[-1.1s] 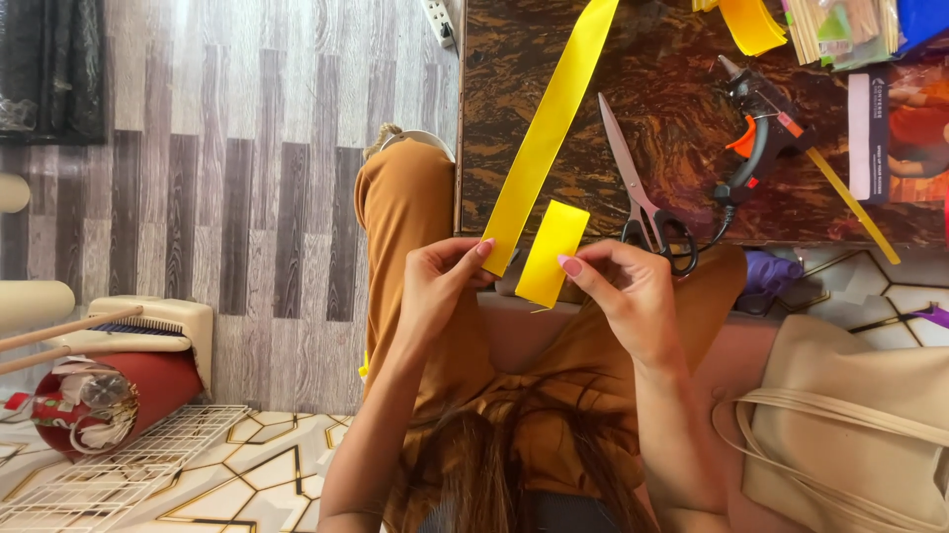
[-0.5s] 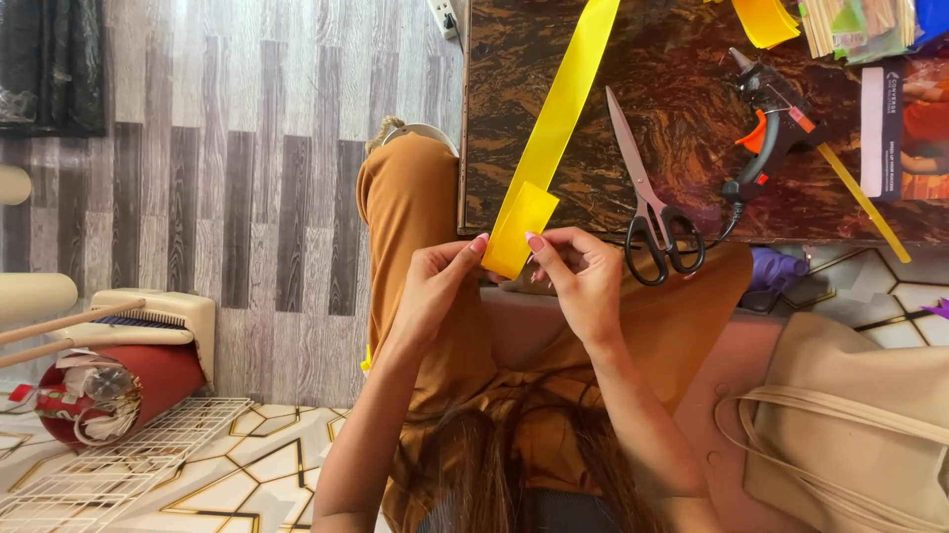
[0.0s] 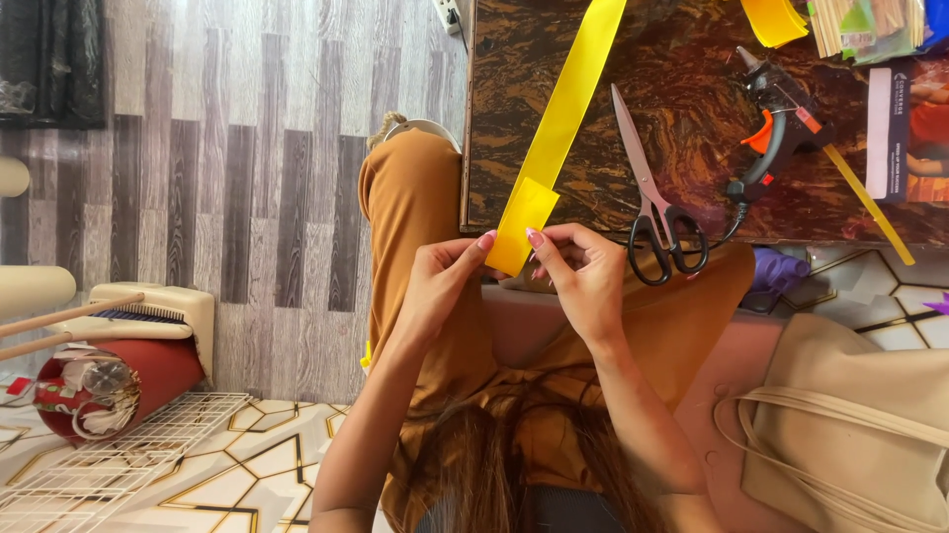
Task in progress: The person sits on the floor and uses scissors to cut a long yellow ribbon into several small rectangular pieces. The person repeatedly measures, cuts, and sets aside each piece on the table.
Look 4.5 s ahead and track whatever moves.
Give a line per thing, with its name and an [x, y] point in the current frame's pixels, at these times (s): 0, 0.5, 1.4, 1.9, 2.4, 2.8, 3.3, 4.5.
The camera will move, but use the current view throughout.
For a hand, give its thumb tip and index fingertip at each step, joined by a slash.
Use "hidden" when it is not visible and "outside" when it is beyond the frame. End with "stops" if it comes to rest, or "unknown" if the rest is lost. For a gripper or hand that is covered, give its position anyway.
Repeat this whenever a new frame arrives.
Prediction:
short yellow ribbon piece: [522, 227] [524, 227] [522, 230] [525, 229] [524, 229] [524, 230] [519, 233] [533, 245]
left hand: [494, 236]/[509, 243] [500, 242]/[511, 243] [503, 237]/[516, 248] [511, 249]/[515, 248] [508, 246]/[514, 250] [509, 246]/[513, 251] [498, 247]/[504, 250] [535, 218]/[538, 225]
right hand: [531, 235]/[532, 241] [535, 232]/[533, 240] [531, 235]/[531, 244] [533, 234]/[532, 242] [531, 231]/[532, 242] [531, 234]/[532, 243] [537, 249]/[528, 258] [532, 246]/[529, 264]

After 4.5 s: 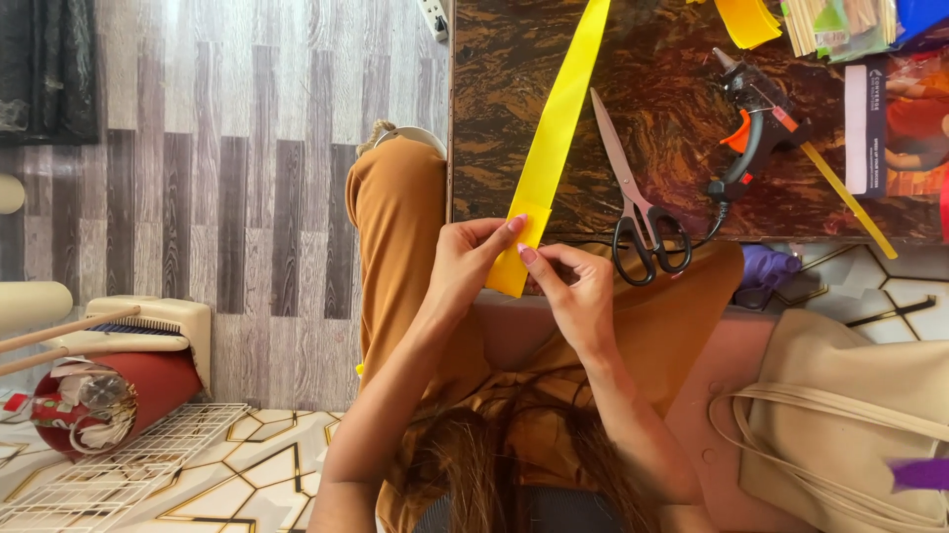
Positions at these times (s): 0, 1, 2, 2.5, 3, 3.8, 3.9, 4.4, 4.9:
long yellow ribbon: [550, 142] [540, 155] [534, 166] [534, 166] [532, 166] [532, 166] [533, 166] [529, 167] [545, 123]
short yellow ribbon piece: [517, 249] [498, 272] [480, 287] [480, 289] [477, 287] [477, 287] [477, 288] [475, 291] [471, 282]
black-handled scissors: [633, 195] [635, 262] [565, 278] [556, 278] [559, 278] [544, 274] [545, 274] [535, 269] [583, 229]
left hand: [519, 222]/[524, 229] [506, 240]/[517, 265] [482, 262]/[486, 265] stops
right hand: [515, 250]/[514, 268] [651, 323]/[657, 296] [584, 317]/[616, 320] [577, 315]/[609, 316] [578, 316]/[616, 319] [565, 309]/[599, 315] [564, 308]/[598, 314] [555, 306]/[589, 311] [591, 281]/[615, 280]

